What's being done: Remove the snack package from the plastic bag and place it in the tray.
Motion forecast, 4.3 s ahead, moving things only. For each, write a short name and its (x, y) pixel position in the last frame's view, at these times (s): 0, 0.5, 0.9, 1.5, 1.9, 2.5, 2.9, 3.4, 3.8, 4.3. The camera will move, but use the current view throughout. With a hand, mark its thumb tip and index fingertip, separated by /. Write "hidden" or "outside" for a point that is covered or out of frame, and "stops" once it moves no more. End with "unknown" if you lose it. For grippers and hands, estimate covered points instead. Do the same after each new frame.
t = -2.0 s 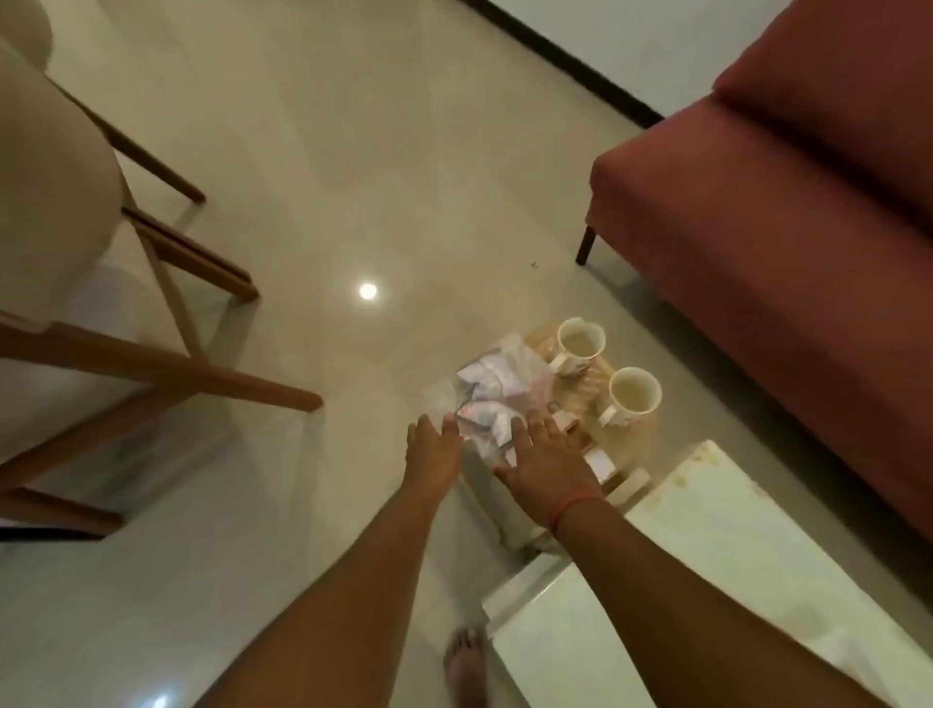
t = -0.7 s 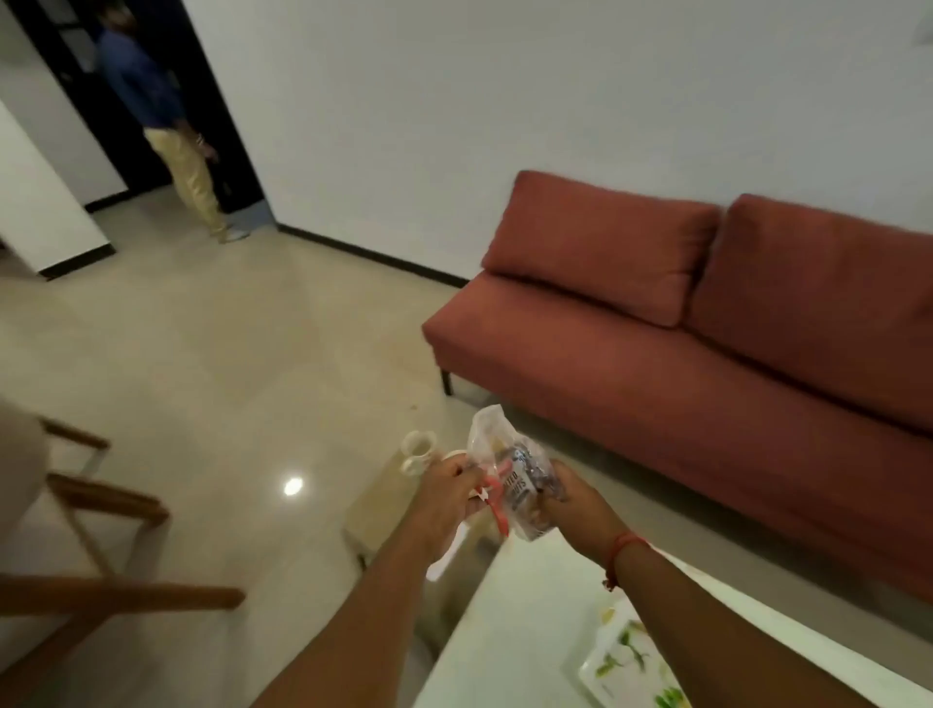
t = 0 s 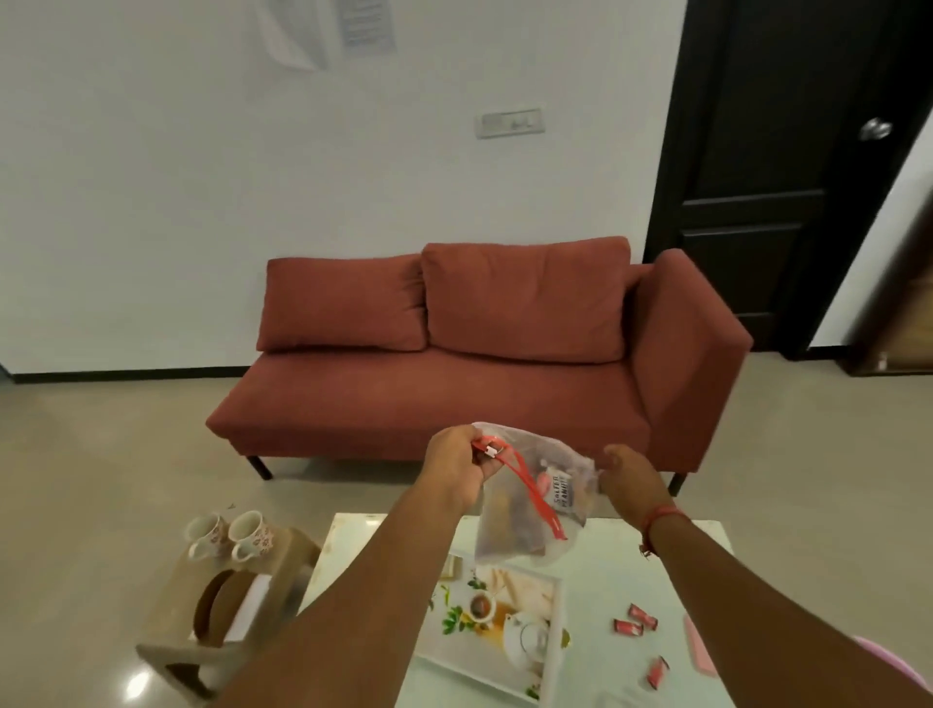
clear plastic bag with red zipper: (531, 493) (504, 504) (467, 497) (439, 469) (413, 427) (399, 405) (403, 419) (419, 403) (428, 426) (455, 447)
black salted peanuts packet: (561, 491) (493, 521) (434, 512) (402, 484) (374, 467) (353, 440) (345, 444) (368, 432) (371, 440) (459, 495)
red and yellow snack packet: (510, 523) (492, 528) (474, 533) (433, 524) (420, 483) (393, 467) (373, 483) (406, 463) (398, 487) hidden
left hand: (483, 440)/(487, 436) (486, 425)/(497, 425) (437, 382)/(452, 398) (415, 357)/(422, 368) (370, 332)/(375, 349) (335, 313)/(350, 324) (354, 310)/(369, 321) (370, 302)/(383, 316) (389, 301)/(403, 311) (436, 345)/(405, 342)
right hand: (604, 478)/(600, 459) (507, 454)/(504, 434) (468, 398)/(467, 399) (435, 362)/(429, 365) (463, 363)/(464, 366) (486, 373)/(488, 381) (438, 361)/(442, 363) (459, 347)/(456, 347) (435, 357)/(440, 377) (450, 358)/(444, 371)

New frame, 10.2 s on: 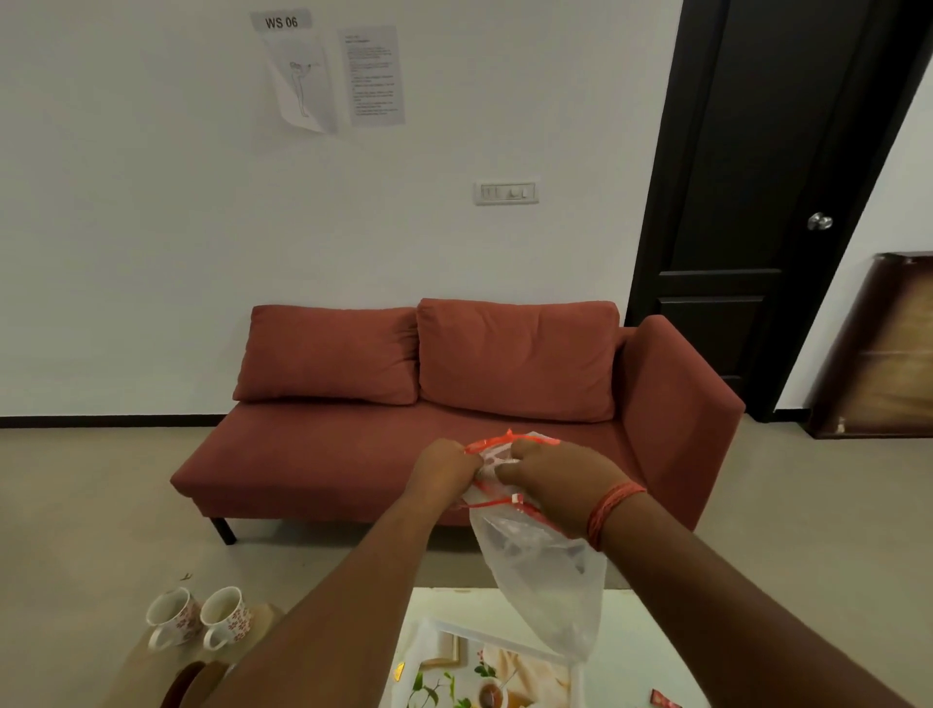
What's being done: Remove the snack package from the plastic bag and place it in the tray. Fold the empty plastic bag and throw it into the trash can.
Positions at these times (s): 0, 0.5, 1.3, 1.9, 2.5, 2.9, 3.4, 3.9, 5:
clear plastic bag with red zipper: (539, 562) (543, 533) (522, 525) (519, 515) (477, 564) (449, 674) outside (428, 682) (484, 570)
black salted peanuts packet: (499, 467) (518, 405) (495, 404) (573, 367) (597, 468) (568, 628) (539, 696) (533, 678) outside
red and yellow snack packet: hidden (521, 460) (493, 463) (514, 407) (548, 483) (532, 655) outside outside outside
left hand: (477, 460)/(477, 476) (472, 450)/(484, 457) (453, 445)/(463, 459) (451, 449)/(465, 457) (422, 538)/(435, 553) (399, 655)/(408, 664) outside (381, 671)/(389, 676) (411, 502)/(371, 492)
right hand: (518, 492)/(484, 466) (551, 428)/(529, 367) (513, 445)/(500, 375) (553, 396)/(586, 350) (568, 487)/(599, 460) (548, 648)/(560, 627) outside/(544, 692) (538, 667)/(540, 647) (533, 516)/(527, 521)

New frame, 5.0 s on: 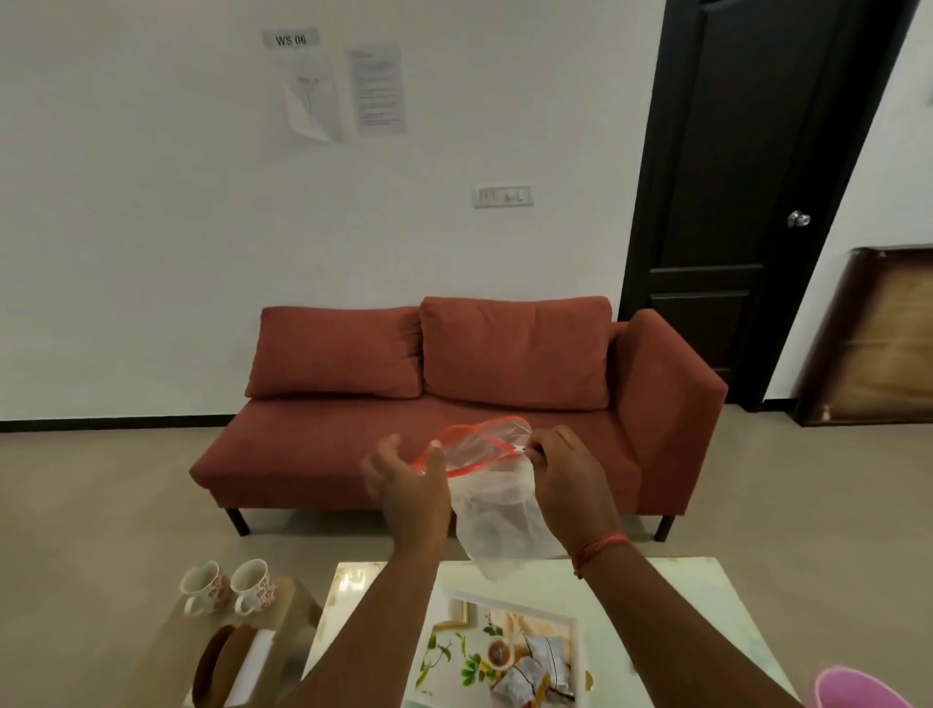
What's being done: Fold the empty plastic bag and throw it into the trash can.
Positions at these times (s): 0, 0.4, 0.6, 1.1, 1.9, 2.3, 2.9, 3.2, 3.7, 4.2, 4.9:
clear plastic bag with red zipper: (496, 496) (517, 557) (528, 536) (507, 486) (485, 450) (495, 435) (516, 409) (513, 409) (501, 407) (504, 397) (519, 439)
left hand: (434, 445)/(400, 439) (513, 428)/(519, 431) (517, 418)/(520, 427) (461, 417)/(463, 417) (407, 376)/(414, 385) (407, 356)/(413, 361) (473, 390)/(478, 399) (433, 392)/(441, 400) (416, 377)/(435, 392) (476, 404)/(457, 363) (495, 379)/(495, 362)
right hand: (535, 451)/(531, 456) (531, 433)/(524, 436) (540, 422)/(528, 429) (572, 406)/(562, 414) (579, 372)/(577, 366) (539, 379)/(525, 376) (566, 353)/(558, 366) (597, 354)/(582, 369) (549, 380)/(552, 375) (530, 402)/(539, 354) (509, 423)/(507, 407)

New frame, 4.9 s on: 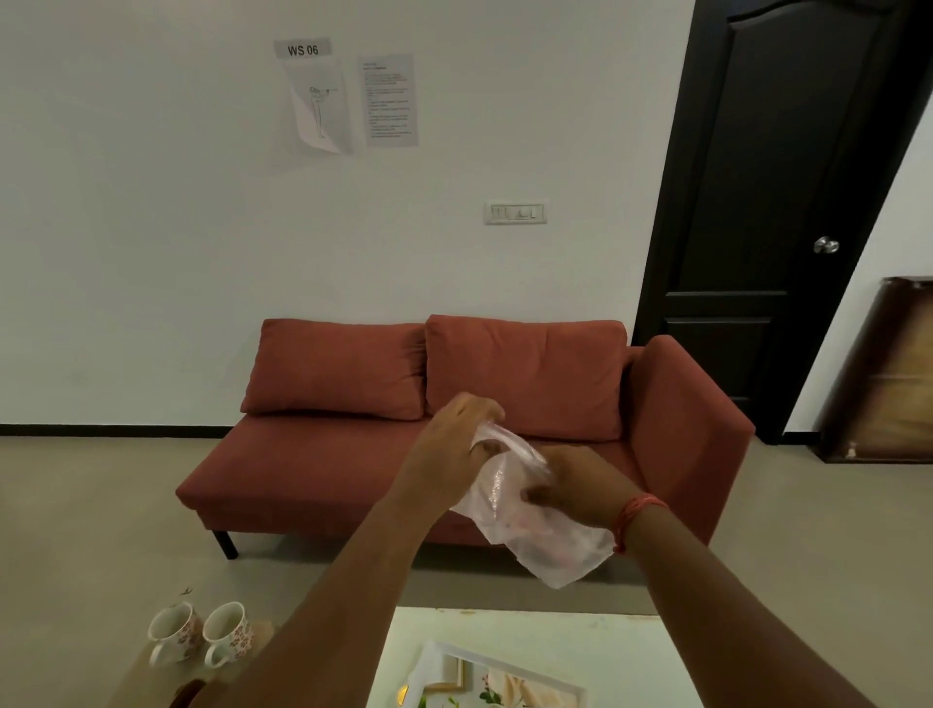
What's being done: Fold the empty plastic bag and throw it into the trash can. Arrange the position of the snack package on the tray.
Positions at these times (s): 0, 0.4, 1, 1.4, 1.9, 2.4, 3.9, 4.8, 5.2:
clear plastic bag with red zipper: (528, 511) (527, 469) (510, 492) (492, 492) (608, 535) (854, 610) outside outside outside
left hand: (501, 438)/(502, 417) (514, 428)/(511, 449) (465, 467)/(483, 452) (457, 459)/(475, 457) (610, 541)/(582, 508) (838, 617)/(804, 565) outside outside outside
right hand: (516, 489)/(514, 467) (531, 449)/(523, 439) (546, 465)/(521, 447) (497, 479)/(498, 456) (618, 571)/(615, 508) (851, 617)/(870, 588) outside outside outside/(550, 701)

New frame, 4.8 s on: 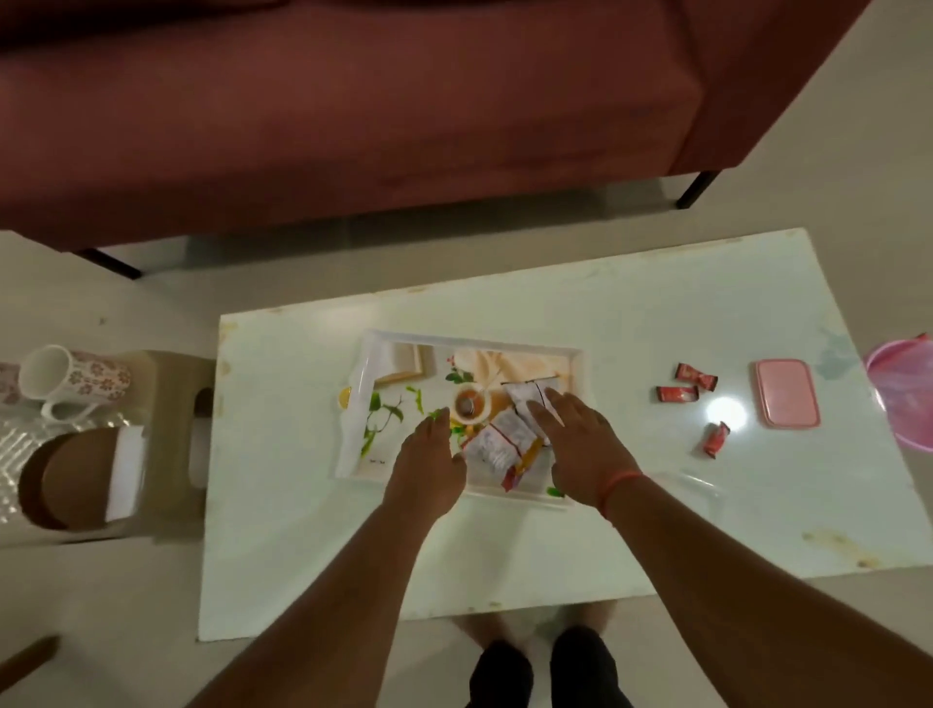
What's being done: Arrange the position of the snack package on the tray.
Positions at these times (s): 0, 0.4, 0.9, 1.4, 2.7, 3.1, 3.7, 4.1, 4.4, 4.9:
black salted peanuts packet: (534, 401) (532, 391) (554, 364) (564, 376) stops
red and yellow snack packet: (500, 447) (500, 447) (500, 447) (500, 447) (504, 434) (501, 459) (526, 478) (548, 441) (557, 450) (566, 458)
left hand: (458, 450)/(441, 405) (482, 442)/(475, 396) (524, 361)/(514, 352) (542, 376)/(535, 374) (455, 401)/(483, 416) (486, 438)/(483, 416) (527, 450)/(542, 413) (530, 477)/(522, 436) (540, 489)/(533, 448) (546, 494)/(535, 445)
right hand: (564, 456)/(533, 397) (554, 412)/(537, 372) (573, 363)/(563, 358) (603, 373)/(595, 376) (529, 450)/(517, 441) (535, 479)/(531, 469) (535, 443)/(536, 435) (572, 462)/(574, 465) (583, 457)/(590, 468) (601, 460)/(600, 469)

